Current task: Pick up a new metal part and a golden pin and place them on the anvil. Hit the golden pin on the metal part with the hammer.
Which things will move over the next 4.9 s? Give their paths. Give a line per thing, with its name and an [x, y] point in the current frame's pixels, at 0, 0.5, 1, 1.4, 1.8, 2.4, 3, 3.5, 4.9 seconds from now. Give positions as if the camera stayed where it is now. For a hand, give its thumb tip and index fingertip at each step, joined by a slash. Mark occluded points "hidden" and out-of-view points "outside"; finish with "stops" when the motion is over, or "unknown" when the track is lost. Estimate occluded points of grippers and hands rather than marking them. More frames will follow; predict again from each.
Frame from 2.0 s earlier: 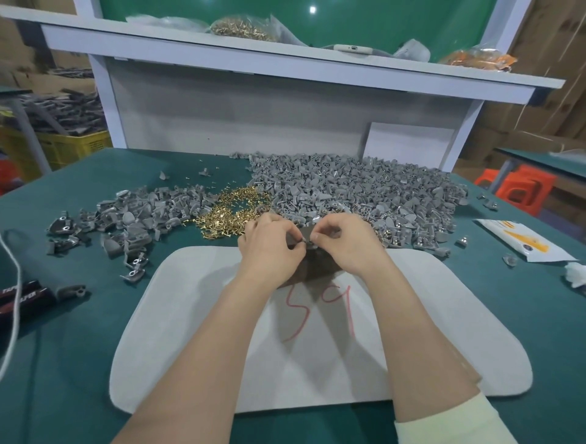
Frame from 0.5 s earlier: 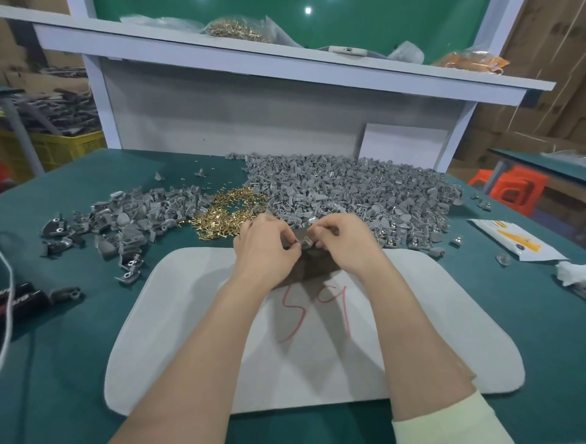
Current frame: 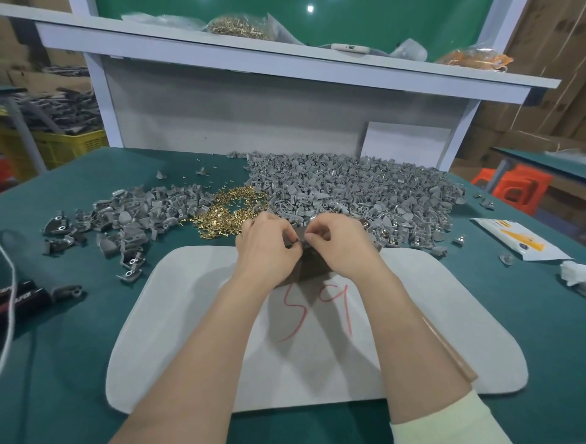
wooden-handled hammer: [440, 337] [440, 337] [440, 337] [440, 337] [346, 214] [409, 266] [414, 275] [408, 272] [392, 256]
small gray metal part: [301, 238] [301, 237] [301, 237] [308, 234] [250, 233] [252, 226] [274, 226] [311, 235] [284, 235]
left hand: [300, 238]/[299, 239] [297, 239]/[297, 240] [297, 239]/[295, 242] [302, 233]/[300, 236] [265, 221]/[266, 224] [260, 216]/[262, 216] [286, 215]/[286, 217] [305, 234]/[305, 236] [290, 232]/[289, 233]
right hand: [307, 233]/[303, 235] [308, 232]/[305, 233] [309, 228]/[304, 232] [331, 234]/[335, 233] [351, 242]/[345, 252] [334, 223]/[339, 242] [330, 236]/[338, 260] [344, 229]/[356, 248] [331, 216]/[318, 184]

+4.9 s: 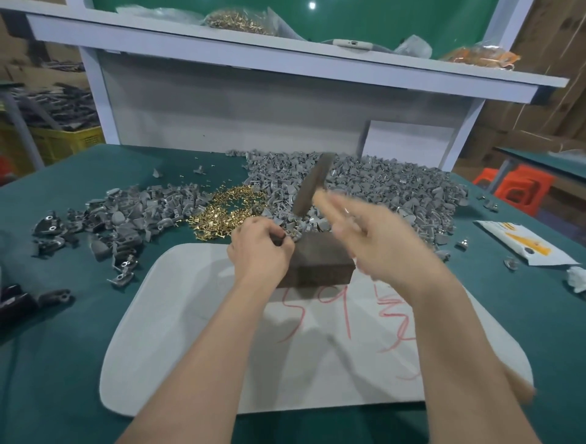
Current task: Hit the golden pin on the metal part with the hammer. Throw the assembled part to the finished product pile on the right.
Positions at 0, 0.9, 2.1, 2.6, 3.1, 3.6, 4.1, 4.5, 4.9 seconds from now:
wooden-handled hammer: [398, 270] [392, 271] [386, 303] stops
small gray metal part: hidden hidden hidden [193, 192] [216, 196] [152, 202] [186, 185] [295, 234] [299, 228]
golden pin: hidden hidden hidden hidden hidden hidden [227, 189] [313, 205] [310, 217]
left hand: [288, 235]/[288, 237] [285, 233]/[288, 235] [214, 159]/[209, 141] [172, 195]/[168, 168] [217, 198]/[217, 194] [152, 201]/[153, 201] [185, 190]/[180, 184] [300, 230]/[301, 230] [301, 228]/[304, 223]
right hand: [331, 220]/[318, 186] [353, 220]/[351, 223] unknown

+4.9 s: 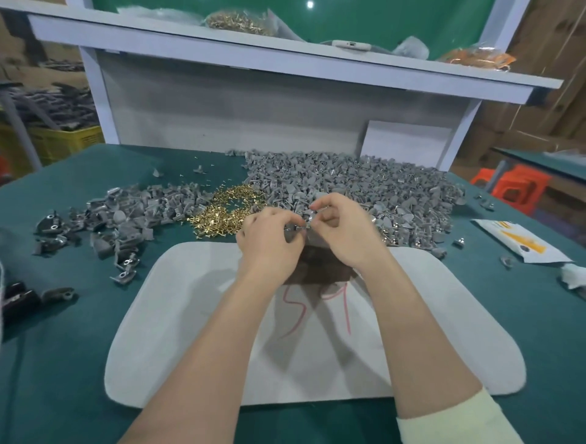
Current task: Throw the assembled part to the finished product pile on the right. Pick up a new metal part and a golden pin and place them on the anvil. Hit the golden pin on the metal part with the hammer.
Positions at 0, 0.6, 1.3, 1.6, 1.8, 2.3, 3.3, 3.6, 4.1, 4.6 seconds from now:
wooden-handled hammer: [385, 298] [385, 298] [385, 298] [385, 298] [385, 298] [391, 290] [405, 268] [400, 265] [407, 266] [353, 238]
small gray metal part: [300, 226] [303, 221] [299, 237] [296, 236] [296, 235] [304, 236] [293, 238] [290, 234] [289, 239] [300, 239]
golden pin: [310, 215] [305, 217] [300, 233] [302, 233] [303, 232] [307, 232] hidden hidden hidden hidden
left hand: [302, 226]/[305, 221] [299, 217]/[302, 218] [297, 234]/[298, 233] [295, 232]/[296, 232] [292, 233]/[296, 232] [296, 236]/[299, 237] [284, 234]/[286, 238] [285, 233]/[286, 234] [284, 235]/[288, 240] [291, 235]/[296, 240]
right hand: [311, 219]/[308, 208] [304, 214]/[301, 222] [305, 231]/[303, 233] [303, 226]/[300, 229] [304, 226]/[300, 224] [315, 226]/[308, 224] [338, 213]/[332, 191] [325, 224]/[313, 200] [333, 217]/[321, 190] [348, 229]/[350, 246]

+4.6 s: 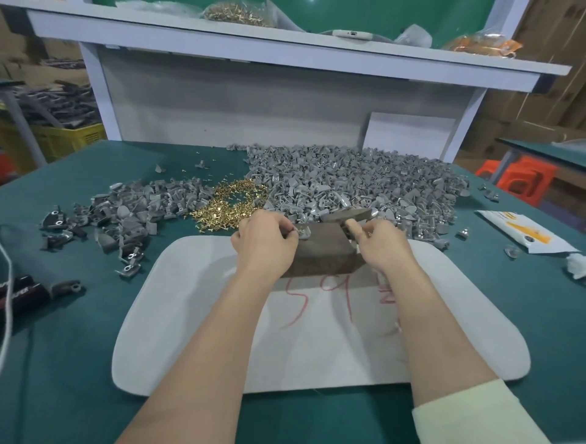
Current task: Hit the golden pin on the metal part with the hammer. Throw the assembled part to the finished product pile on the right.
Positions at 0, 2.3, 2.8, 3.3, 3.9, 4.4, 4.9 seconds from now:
wooden-handled hammer: [355, 229] hidden [370, 275] [362, 248] [355, 226] [396, 287] [396, 287]
small gray metal part: hidden [133, 269] [214, 233] [295, 196] [295, 231] [217, 170] [201, 179]
left hand: [293, 227]/[298, 232] [257, 188]/[257, 171] [228, 150]/[224, 127] [295, 199]/[297, 197] [292, 224]/[298, 222] [216, 170]/[216, 172] [202, 181]/[200, 181]
right hand: [351, 221]/[353, 238] [312, 177]/[332, 133] unknown

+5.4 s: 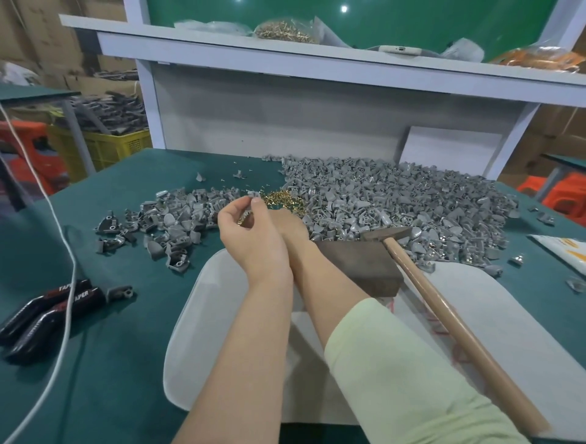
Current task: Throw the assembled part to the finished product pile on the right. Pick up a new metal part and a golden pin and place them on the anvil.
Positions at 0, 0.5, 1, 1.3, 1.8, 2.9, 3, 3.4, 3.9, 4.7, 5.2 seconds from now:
small gray metal part: [253, 195] [332, 229] [353, 236] [358, 236] [349, 251] [347, 250] [348, 251] [345, 249] [346, 251] [350, 251] [356, 239]
golden pin: hidden [346, 199] [354, 225] [354, 228] [348, 246] hidden hidden hidden hidden [347, 243] [355, 227]
left hand: [254, 197]/[251, 195] [336, 225]/[337, 217] [349, 233]/[353, 234] [346, 227]/[350, 229] [347, 250]/[344, 241] [336, 251]/[339, 250] [336, 249]/[340, 250] [334, 246]/[339, 248] [336, 250]/[340, 251] [336, 249]/[338, 248] [345, 234]/[351, 233]
right hand: [256, 226]/[257, 235] [350, 204]/[346, 197] [353, 229]/[357, 223] [354, 227]/[351, 237] [351, 244]/[347, 247] [348, 246]/[346, 248] [347, 246]/[346, 250] [347, 244]/[345, 246] [350, 243]/[343, 248] [352, 239]/[349, 242] [355, 233]/[355, 222]

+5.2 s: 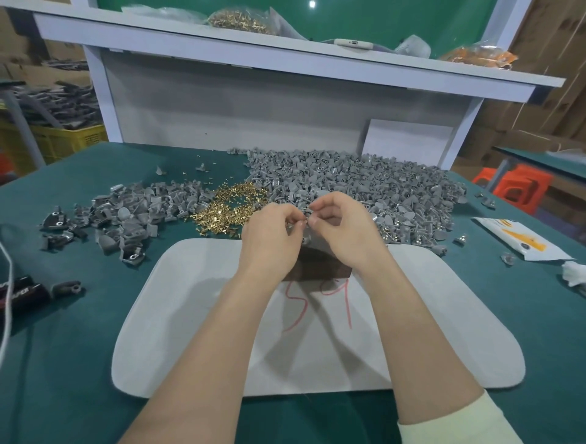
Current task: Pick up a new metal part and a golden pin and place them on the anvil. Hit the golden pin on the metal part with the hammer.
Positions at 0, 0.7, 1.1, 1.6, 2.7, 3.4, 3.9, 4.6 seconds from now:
wooden-handled hammer: [358, 218] [358, 218] [358, 218] [358, 218] [358, 218] [358, 218] [358, 218] [380, 225]
small gray metal part: [305, 222] [302, 237] [301, 235] [300, 235] [300, 236] [300, 234] [300, 234] [294, 235]
golden pin: [309, 213] [309, 225] [304, 232] hidden hidden hidden hidden hidden
left hand: [300, 220]/[306, 219] [297, 229]/[296, 221] [297, 237]/[296, 236] [296, 233]/[297, 233] [295, 234]/[296, 237] [295, 234]/[295, 239] [294, 236]/[296, 236] [285, 235]/[286, 240]
right hand: [310, 218]/[309, 208] [312, 222]/[310, 226] [308, 232]/[306, 234] [308, 228]/[306, 229] [308, 231]/[302, 233] [306, 228]/[303, 229] [309, 229]/[303, 229] [363, 215]/[360, 195]

